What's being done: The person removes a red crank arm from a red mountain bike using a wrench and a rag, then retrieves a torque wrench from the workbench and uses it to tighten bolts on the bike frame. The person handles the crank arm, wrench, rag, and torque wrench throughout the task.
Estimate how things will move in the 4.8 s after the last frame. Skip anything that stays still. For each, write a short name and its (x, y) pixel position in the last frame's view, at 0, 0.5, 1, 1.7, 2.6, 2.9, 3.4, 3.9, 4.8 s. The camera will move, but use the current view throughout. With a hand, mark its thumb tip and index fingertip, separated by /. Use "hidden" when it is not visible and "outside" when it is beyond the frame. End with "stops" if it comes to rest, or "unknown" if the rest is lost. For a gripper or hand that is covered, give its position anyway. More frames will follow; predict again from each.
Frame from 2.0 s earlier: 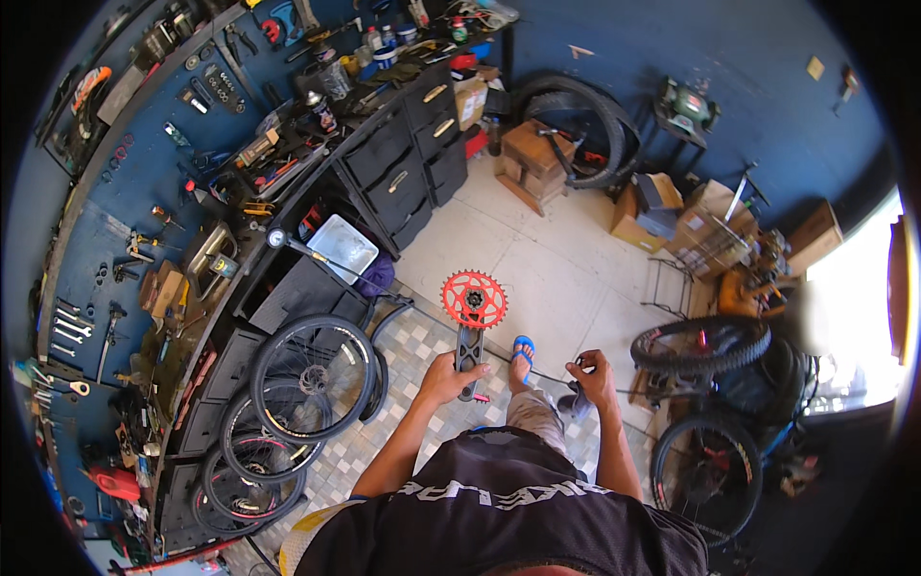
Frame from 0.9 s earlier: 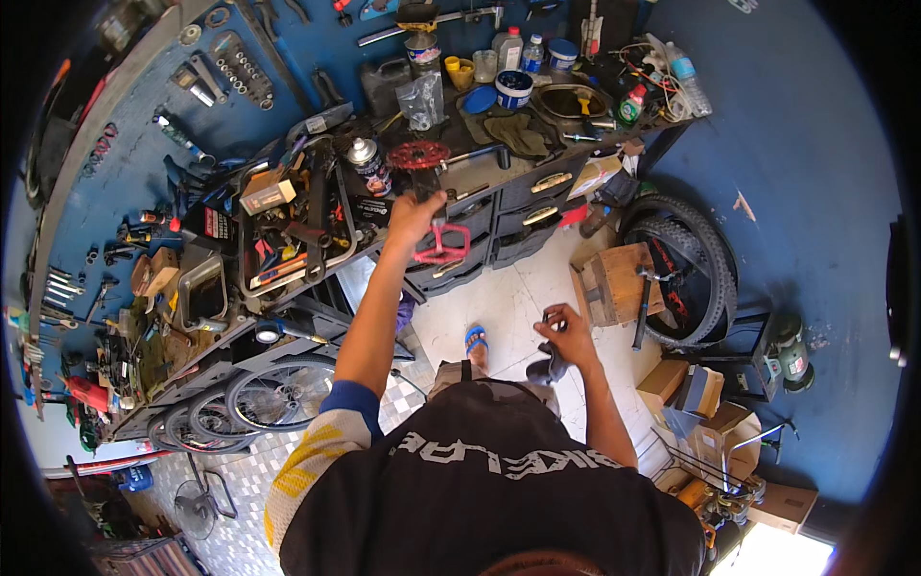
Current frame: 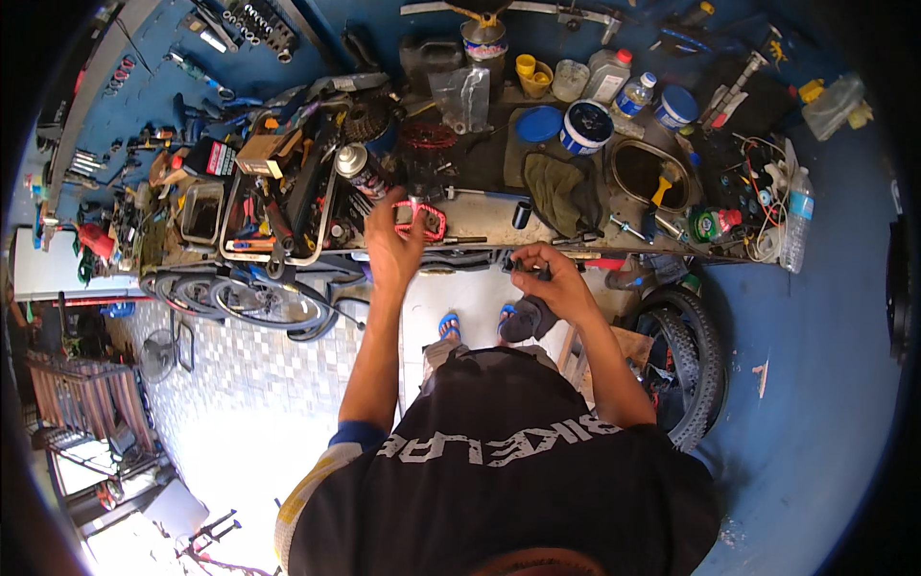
dark grey rag: (527, 318) (514, 300) (529, 302) (340, 198) (252, 205) stops
long hex wrench with blue handle: hidden hidden hidden hidden (233, 267) (269, 153) (319, 185) (297, 177) (288, 170)
left hand: (420, 215)/(400, 193) (494, 265)/(488, 235) (487, 250)/(486, 232) (303, 369)/(328, 366) (266, 342)/(262, 326) (281, 291)/(275, 283) (223, 206)/(218, 210) (245, 220)/(232, 220) (292, 385)/(310, 402)
right hand: (513, 280)/(515, 260) (507, 238)/(491, 252) (554, 216)/(525, 235) (234, 159)/(244, 163) (251, 281)/(258, 272) (285, 184)/(283, 174) (350, 206)/(339, 199) (322, 201)/(316, 190) (299, 174)/(297, 167)

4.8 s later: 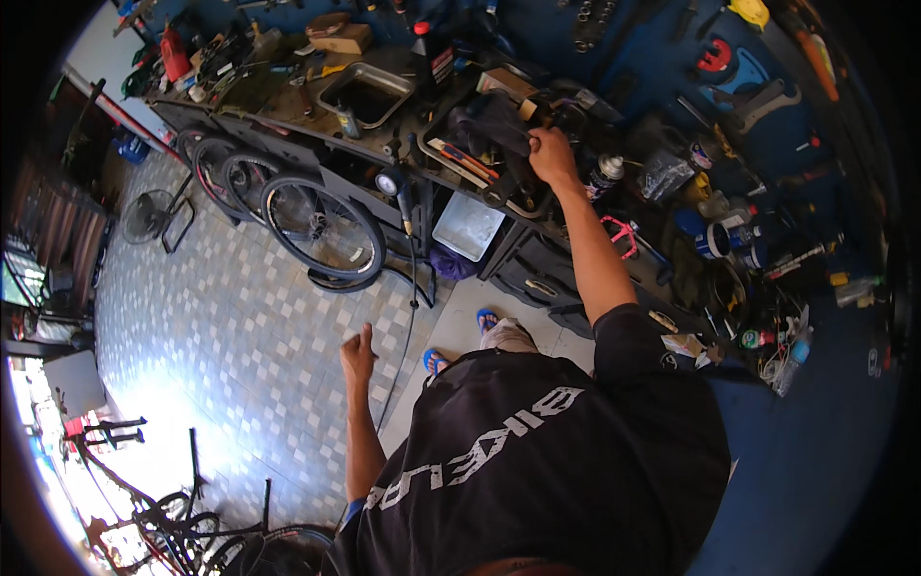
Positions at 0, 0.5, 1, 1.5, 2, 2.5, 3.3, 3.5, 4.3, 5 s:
long hex wrench with blue handle: (515, 127) (509, 119) hidden hidden hidden (532, 138) (532, 138) (532, 138) (532, 138) hidden
blue and black torque wrench: hidden hidden hidden hidden hidden hidden (361, 194) (342, 205) (324, 258) (258, 305)
left hand: (368, 323)/(372, 351) (417, 284)/(412, 303) (360, 213)/(358, 213) (354, 207)/(355, 201) (389, 198)/(391, 196) (400, 203)/(405, 196) (358, 208)/(342, 207) (317, 232)/(307, 247) (344, 315)/(341, 325) (340, 334)/(334, 332)
right hand: (533, 139)/(530, 131) (531, 129)/(530, 120) (445, 163)/(438, 155) (396, 215)/(395, 205) (413, 255)/(416, 248) (425, 291)/(432, 286) (395, 282)/(402, 276) (405, 247)/(410, 238) outside outside

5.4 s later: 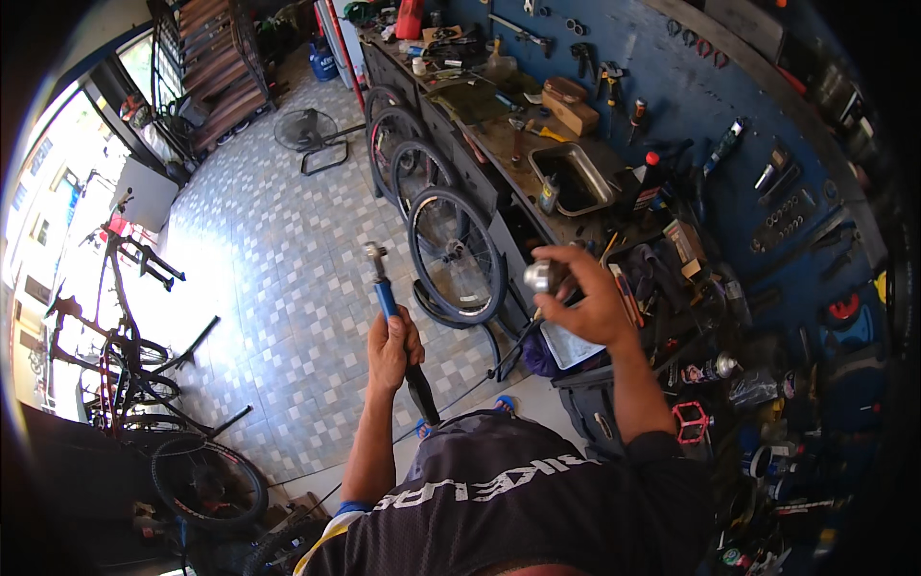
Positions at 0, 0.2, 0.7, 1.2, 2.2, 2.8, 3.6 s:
blue and black torque wrench: (399, 331) (370, 355) (338, 407) (326, 396) (379, 282) (354, 260) (338, 262)
large silver socket: (545, 278) (448, 325) (349, 376) (353, 352) (410, 260) (385, 255) (363, 247)
tire inflator with gauge and hose: (555, 274) (555, 274) (555, 274) (555, 274) (555, 274) (565, 293) (484, 158)
left hand: (386, 314)/(407, 323) (346, 347)/(382, 351) (319, 394)/(350, 414) (301, 359)/(337, 394) (389, 242)/(389, 283) (370, 227)/(355, 265) (344, 229)/(341, 262)
right hand: (542, 298)/(540, 252) (450, 349)/(441, 306) (352, 396)/(344, 357) (358, 356)/(354, 331) (403, 269)/(420, 242) (554, 293)/(573, 307) (479, 164)/(490, 177)

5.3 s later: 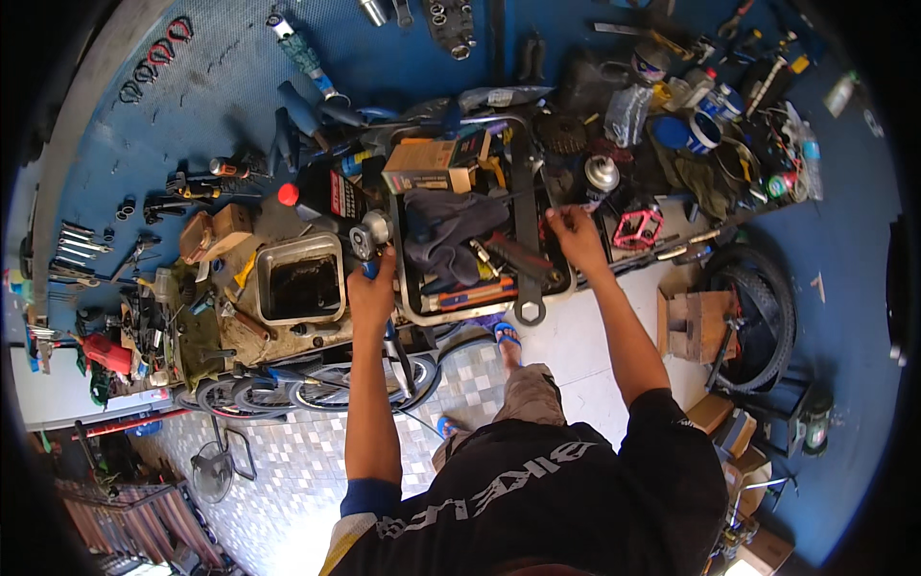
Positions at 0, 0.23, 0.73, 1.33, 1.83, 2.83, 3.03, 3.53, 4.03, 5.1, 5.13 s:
blue and black torque wrench: (383, 305) (393, 290) (407, 349) (414, 386) (411, 382) (412, 377) (411, 376) (407, 374) (404, 372) (390, 317) (388, 314)
large silver socket: (377, 226) (403, 217) (414, 301) (410, 354) (407, 346) (408, 340) (407, 338) (404, 336) (400, 334) (383, 279) (381, 276)
metal tray full of tools: (472, 230) (480, 221) (486, 270) (492, 304) (488, 299) (493, 299) (494, 299) (494, 300) (494, 301) (483, 259) (482, 254)
round steel bottom bracket tool: hidden hidden (427, 159) (427, 159) (427, 159) (452, 142) (451, 143) (483, 143) (499, 145) hidden hidden
left hand: (390, 260)/(389, 279) (411, 241)/(397, 259) (427, 322)/(419, 328) (439, 360)/(432, 358) (437, 356)/(430, 370) (438, 356)/(433, 367) (437, 354)/(434, 358) (435, 352)/(429, 363) (432, 352)/(421, 367) (418, 298)/(410, 319) (417, 293)/(409, 314)
right hand: (551, 214)/(561, 214) (544, 207)/(554, 215) (570, 267)/(573, 271) (574, 296)/(578, 302) (528, 179)/(523, 170) (459, 157)/(437, 139) (467, 156)/(443, 137) (498, 149)/(472, 131) (509, 155)/(498, 136) (566, 239)/(564, 242) (564, 234)/(563, 236)

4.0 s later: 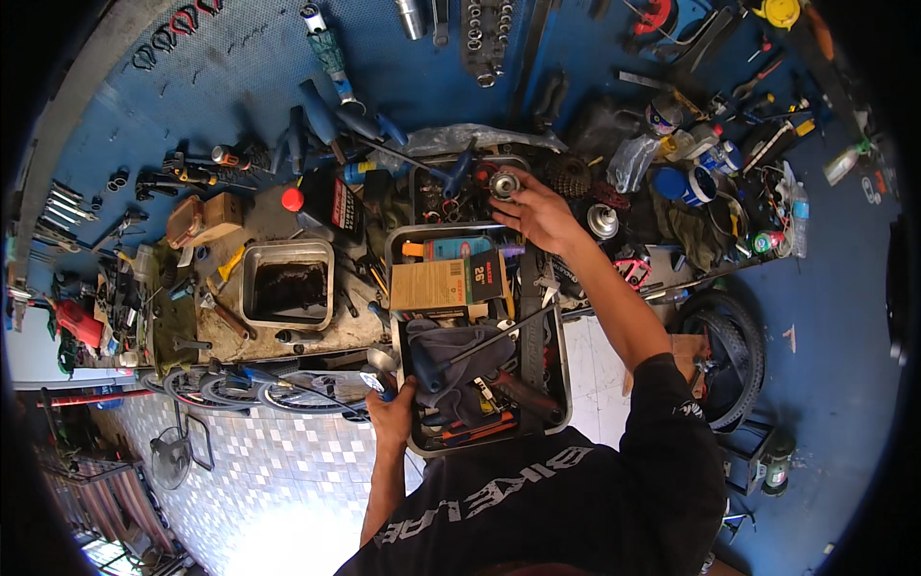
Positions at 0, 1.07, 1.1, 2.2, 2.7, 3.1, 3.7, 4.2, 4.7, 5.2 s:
blue and black torque wrench: (383, 397) (373, 343) (372, 340) (368, 393) (374, 398) (384, 389) (395, 374) (394, 377) (379, 375) (370, 393)
large silver socket: (381, 360) (370, 305) (369, 301) (362, 326) (381, 338) (393, 328) (412, 304) (449, 301) (478, 227) (485, 219)
metal tray full of tools: (478, 338) (472, 295) (471, 290) (468, 272) stops
round steel bottom bracket tool: (504, 184) hidden hidden (472, 232) (472, 232) (473, 226) (486, 269) hidden hidden hidden
small cardboard inner tube box: (448, 284) (448, 284) (448, 284) (448, 284) (448, 284) (431, 197) stops
left hand: (411, 380)/(400, 395) (404, 327)/(394, 347) (403, 322)/(393, 342) (363, 348)/(365, 348) (349, 356)/(381, 366) (360, 344)/(396, 362) (375, 318)/(407, 348) (359, 319)/(394, 350) (332, 324)/(377, 352) (322, 349)/(369, 371)
right hand: (512, 196)/(503, 174) (554, 284)/(552, 285) (553, 279)/(551, 279) (473, 202)/(478, 198) (488, 215)/(500, 211) (459, 226)/(476, 208) (476, 221)/(461, 246) (440, 321)/(439, 283) (503, 143)/(515, 134) (481, 235)/(498, 215)

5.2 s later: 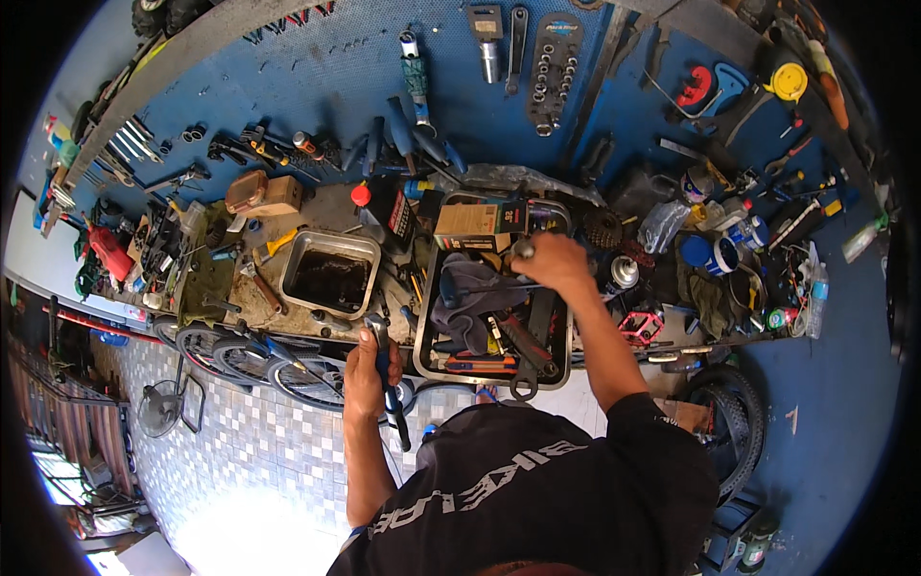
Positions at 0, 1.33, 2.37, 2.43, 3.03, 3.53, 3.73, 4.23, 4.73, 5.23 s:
blue and black torque wrench: (389, 377) (394, 399) (363, 417) (361, 423) (315, 490) (309, 519) (314, 524) (308, 507) (313, 507) (324, 520)
round steel bottom bracket tool: hidden hidden hidden hidden hidden hidden hidden (321, 479) (308, 480) (330, 506)
small steel socket adapter: hidden hidden (377, 368) (371, 375) (311, 450) (322, 489) (317, 483) (307, 469) (308, 467) (324, 478)
left hand: (357, 327)/(392, 358) (365, 354)/(399, 376) (322, 376)/(367, 402) (324, 379)/(367, 406) (275, 452)/(322, 474) (286, 486)/(324, 504) (287, 487)/(325, 506) (269, 480)/(317, 493) (279, 480)/(322, 491) (284, 479)/(327, 501)
right hand: (516, 264)/(535, 251) (567, 69)/(589, 71) (396, 367)/(391, 345) (379, 386)/(374, 366) (319, 457)/(310, 441) (328, 503)/(335, 482) (314, 507)/(328, 490) (325, 434)/(305, 438) (324, 448)/(297, 428) (335, 491)/(332, 474)

